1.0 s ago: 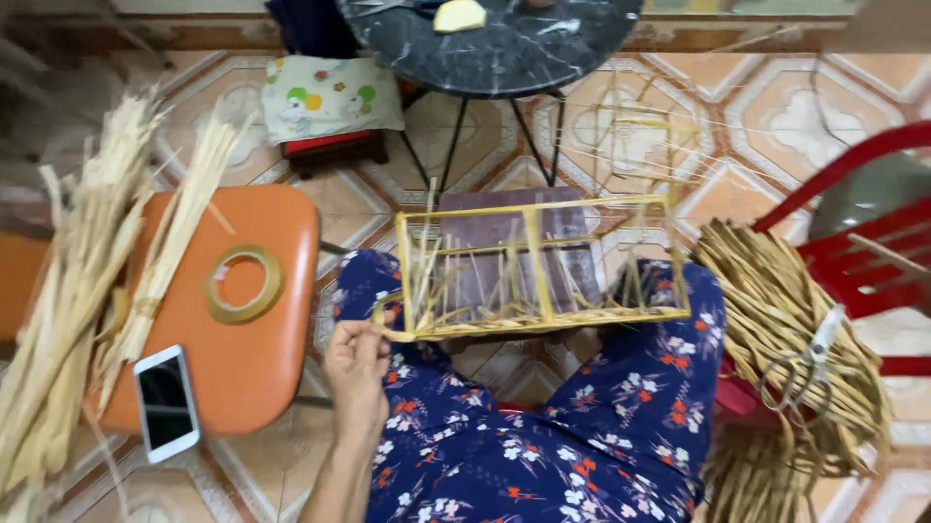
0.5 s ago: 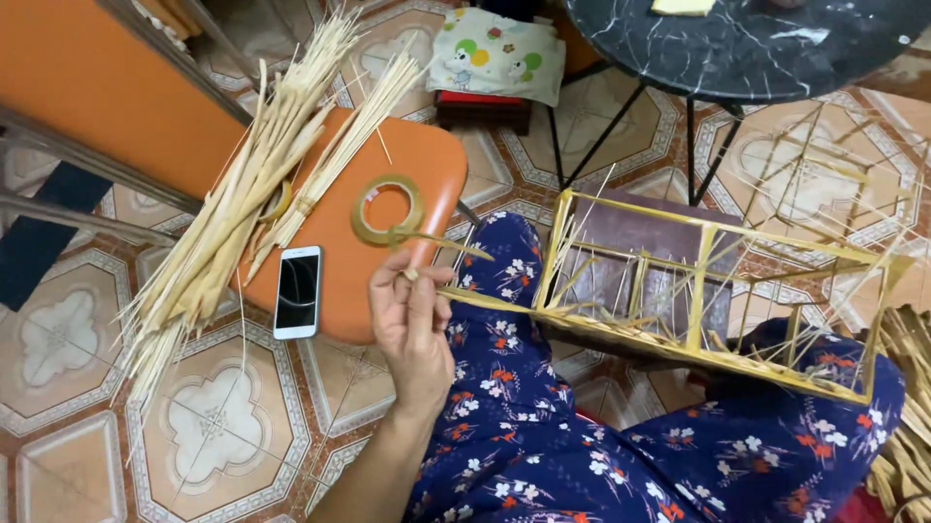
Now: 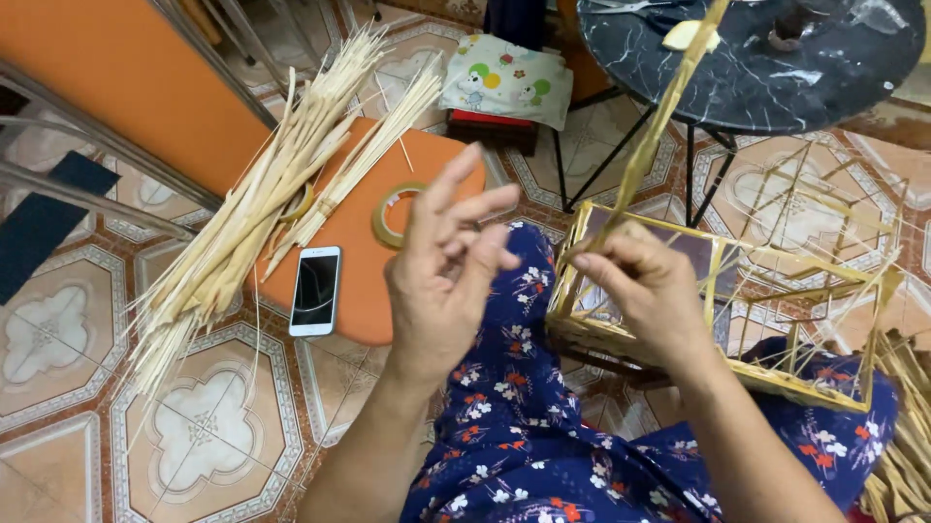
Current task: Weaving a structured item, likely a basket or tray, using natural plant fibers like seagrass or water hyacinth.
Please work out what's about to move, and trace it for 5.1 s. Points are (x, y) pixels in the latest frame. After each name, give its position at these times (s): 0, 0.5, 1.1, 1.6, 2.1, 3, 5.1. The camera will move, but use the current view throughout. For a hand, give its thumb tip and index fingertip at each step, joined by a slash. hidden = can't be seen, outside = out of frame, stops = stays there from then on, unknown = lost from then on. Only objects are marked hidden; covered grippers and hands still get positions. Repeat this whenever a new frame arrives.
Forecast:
long flat plant fiber strand: (640, 167) (713, 114) (649, 199) (505, 227) (544, 287) (651, 343) (618, 290)
partly woven rectangular basket frame: (716, 312) (728, 326) (718, 329) stops
left hand: (515, 245)/(499, 181) (592, 329)/(592, 318) (642, 250)/(657, 243) (523, 287)/(541, 267) (551, 335)/(566, 324) (641, 399)/(656, 397) (629, 315)/(646, 285)
right hand: (579, 269)/(574, 258) (742, 74)/(722, 75) outside outside outside (904, 461)/(846, 444) unknown

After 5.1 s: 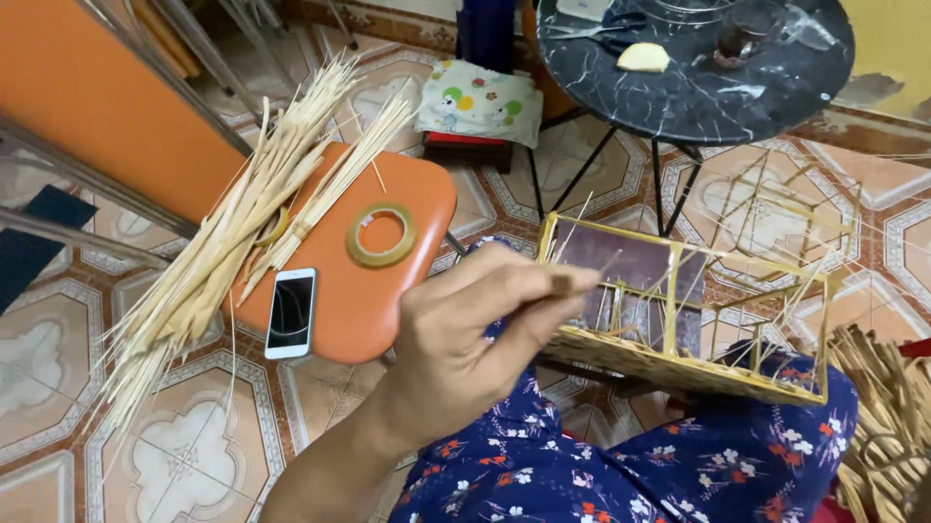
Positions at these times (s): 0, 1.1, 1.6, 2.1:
long flat plant fiber strand: (564, 282) (472, 254) (528, 311) (542, 301)
partly woven rectangular basket frame: (679, 312) (654, 318) (663, 316) (664, 315)
left hand: (577, 304)/(588, 275) (509, 317)/(511, 315) (514, 316)/(512, 312) (514, 336)/(527, 318)

